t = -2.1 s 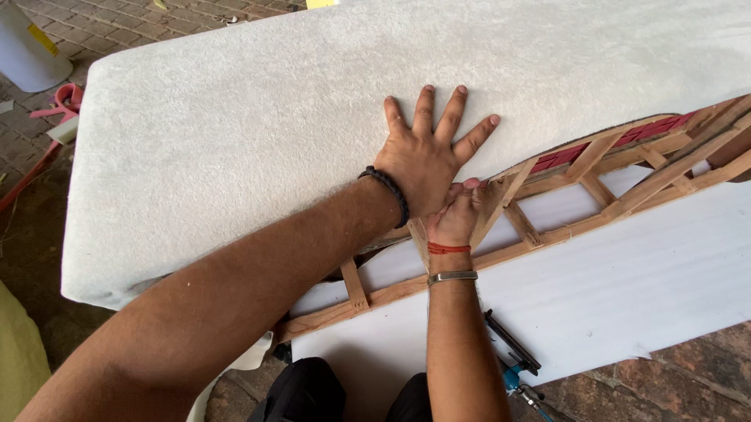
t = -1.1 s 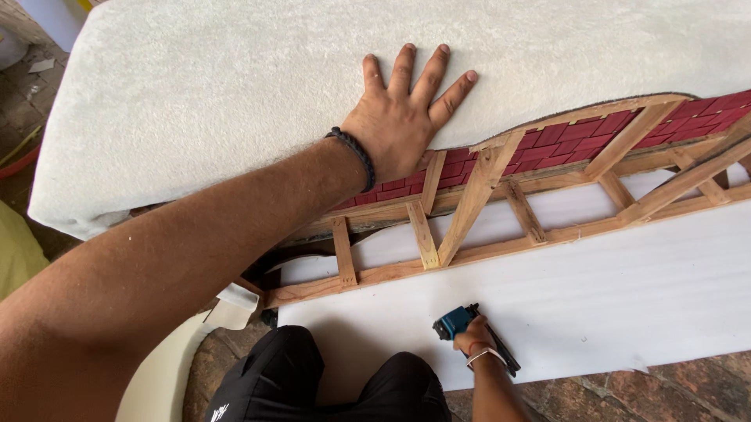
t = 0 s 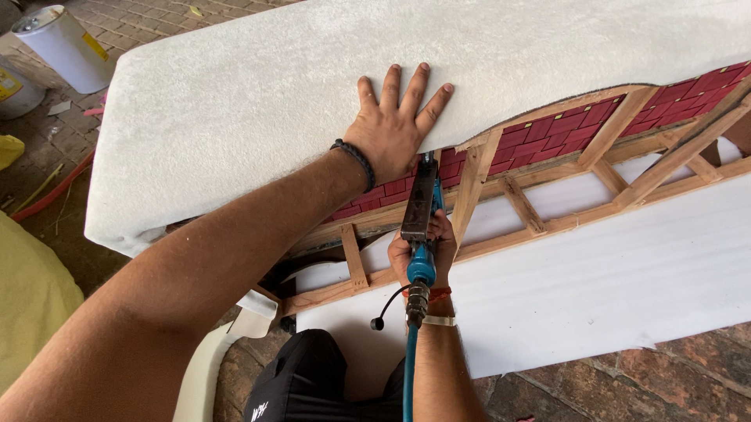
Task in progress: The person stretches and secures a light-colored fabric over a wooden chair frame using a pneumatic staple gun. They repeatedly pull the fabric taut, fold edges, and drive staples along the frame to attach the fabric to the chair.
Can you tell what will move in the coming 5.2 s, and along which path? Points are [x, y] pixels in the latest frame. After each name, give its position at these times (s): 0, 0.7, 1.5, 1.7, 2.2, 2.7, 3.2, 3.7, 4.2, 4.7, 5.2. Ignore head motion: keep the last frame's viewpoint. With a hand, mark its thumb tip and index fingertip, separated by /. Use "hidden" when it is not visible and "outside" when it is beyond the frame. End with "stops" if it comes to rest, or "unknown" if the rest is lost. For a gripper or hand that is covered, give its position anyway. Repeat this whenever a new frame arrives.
blue pneumatic staple gun: [424, 220] [415, 224] [401, 216] [405, 215] [362, 226] [329, 237] [481, 279] [515, 279] stops
cream upholstery fabric: [364, 94] [364, 94] [364, 94] [364, 94] [364, 94] [364, 94] [364, 94] [364, 94] outside outside [563, 6]
left hand: [420, 168]/[448, 91] [375, 115]/[385, 69] [350, 164]/[393, 117] [352, 162]/[395, 117] [292, 186]/[344, 126] [269, 189]/[319, 126] [393, 157]/[368, 78] [484, 130]/[502, 70] [362, 40]/[367, 67] [560, 47]/[582, 8] [618, 139]/[649, 93]
right hand: [441, 209]/[442, 222] [437, 215]/[440, 236] [397, 224]/[417, 200] [401, 218]/[414, 204] [360, 239]/[373, 235] [329, 249]/[341, 253] [470, 292]/[482, 266] [609, 158]/[587, 174] [682, 138]/[660, 162] [681, 171]/[666, 168] [659, 142]/[646, 133]

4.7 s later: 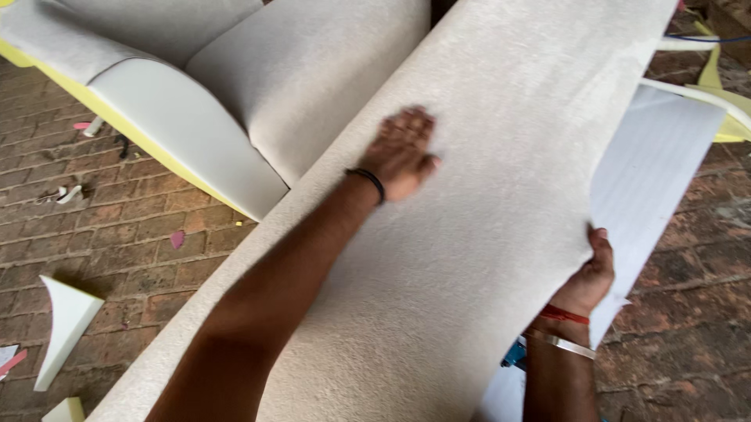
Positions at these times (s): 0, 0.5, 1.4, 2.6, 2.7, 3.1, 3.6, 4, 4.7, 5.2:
blue pneumatic staple gun: [514, 354] [514, 354] [514, 354] [600, 248] [585, 234] [558, 227] [568, 238] [547, 252] [586, 262] [497, 91]
cream upholstery fabric: [452, 211] [437, 212] [426, 195] [410, 200] stops
left hand: [438, 157]/[430, 111] [541, 225]/[535, 175] [530, 209]/[538, 153] [500, 208]/[532, 146] [499, 208]/[531, 146] [497, 208]/[530, 147] [498, 207]/[530, 146] [509, 217]/[527, 148] [509, 223]/[504, 159] [455, 224]/[415, 183]
right hand: [601, 235]/[577, 218] [561, 201]/[540, 188] [534, 183]/[513, 168] [563, 230]/[532, 223] [557, 215]/[528, 209] [536, 212]/[529, 214] [542, 223]/[543, 230] [524, 235]/[526, 246] [575, 239]/[540, 237] [467, 116]/[447, 74]

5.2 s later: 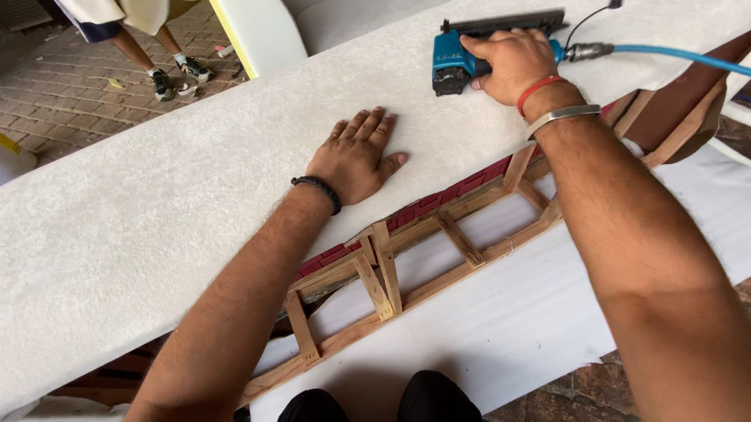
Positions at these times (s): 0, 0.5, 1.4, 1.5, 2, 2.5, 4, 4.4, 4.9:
blue pneumatic staple gun: [493, 49] [482, 54] [482, 54] [482, 54] [482, 54] [482, 54] [509, 88] [491, 240] [474, 237]
left hand: [405, 158]/[391, 115] [344, 143]/[331, 107] [357, 154]/[354, 114] [359, 153]/[353, 112] [408, 199]/[425, 143] [418, 213]/[440, 152] [415, 189]/[450, 148] stops
right hand: [474, 83]/[463, 32] [443, 203]/[446, 196] [419, 193]/[409, 214] [420, 177]/[412, 207] [428, 203]/[409, 216] [419, 200]/[398, 203] [494, 121]/[513, 86] [480, 248]/[483, 225] [460, 248]/[460, 232]

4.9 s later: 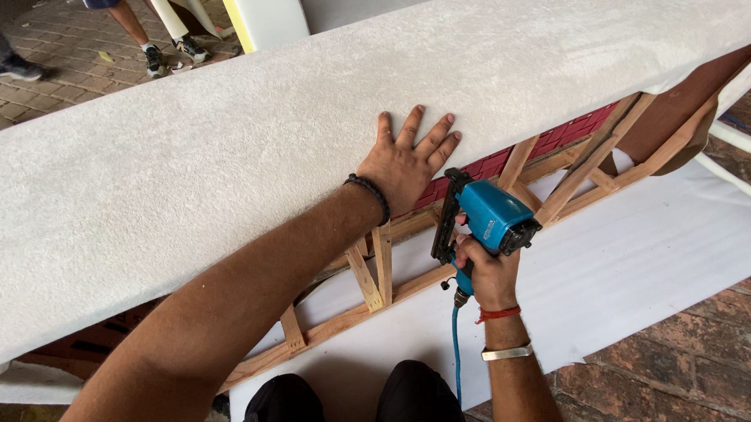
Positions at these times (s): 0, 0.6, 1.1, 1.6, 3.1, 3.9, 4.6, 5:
blue pneumatic staple gun: [479, 225] [452, 239] [428, 246] [396, 259] [447, 237] [421, 254] stops
left hand: [419, 177]/[457, 136] [409, 201]/[454, 138] [382, 181]/[393, 136] [382, 172]/[390, 133] [434, 182]/[448, 122] [397, 184]/[417, 132] [403, 186]/[418, 131] [403, 187]/[419, 132]
right hand: [461, 239]/[461, 223] [432, 252]/[436, 234] [409, 260]/[417, 240] [380, 278]/[387, 261] [470, 231]/[467, 257] [445, 242]/[435, 256] [440, 241]/[428, 253] [443, 239]/[435, 260]

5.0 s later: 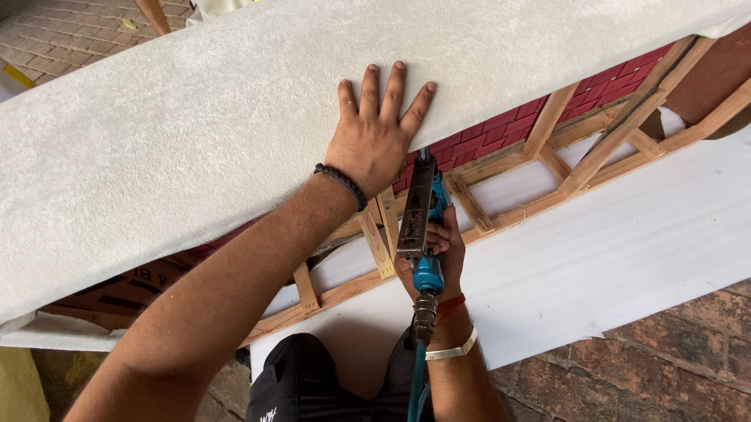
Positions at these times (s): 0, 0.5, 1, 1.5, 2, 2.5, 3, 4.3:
blue pneumatic staple gun: [424, 220] [406, 232] [406, 231] [426, 258] [436, 288] [498, 346] [529, 402] outside
left hand: [412, 148]/[430, 85] [396, 172]/[413, 98] [378, 168]/[404, 95] [368, 128]/[352, 76] [389, 157]/[387, 90] [389, 161]/[385, 91] [383, 166]/[376, 91] [296, 231]/[281, 183]
right hand: [454, 205]/[444, 227] [439, 215]/[405, 219] [436, 214]/[404, 215] [463, 248]/[423, 242] [477, 280]/[435, 268] [547, 352]/[504, 323] [579, 411]/[532, 371] outside

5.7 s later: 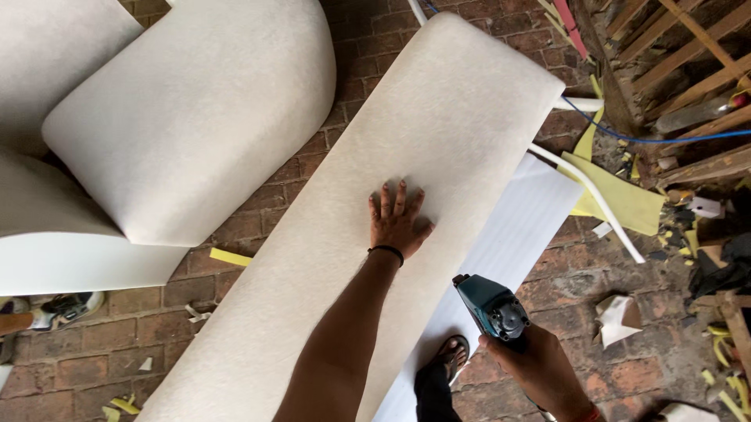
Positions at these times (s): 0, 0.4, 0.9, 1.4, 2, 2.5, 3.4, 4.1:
blue pneumatic staple gun: [495, 314] [530, 185] [502, 86] [494, 71] [478, 77] [472, 79] [450, 94] [450, 94]
left hand: [432, 226]/[420, 191] [457, 167]/[437, 135] [447, 97]/[432, 75] [425, 59]/[397, 48] [391, 61]/[364, 60] [432, 146]/[392, 147] [413, 206]/[410, 170] [430, 192]/[417, 175]
right hand: [487, 338]/[501, 353] [523, 220]/[519, 193] [500, 135]/[493, 92] [501, 111]/[482, 83] [483, 120]/[467, 91] [477, 118]/[460, 89] [412, 167]/[400, 182] [420, 168]/[408, 185]

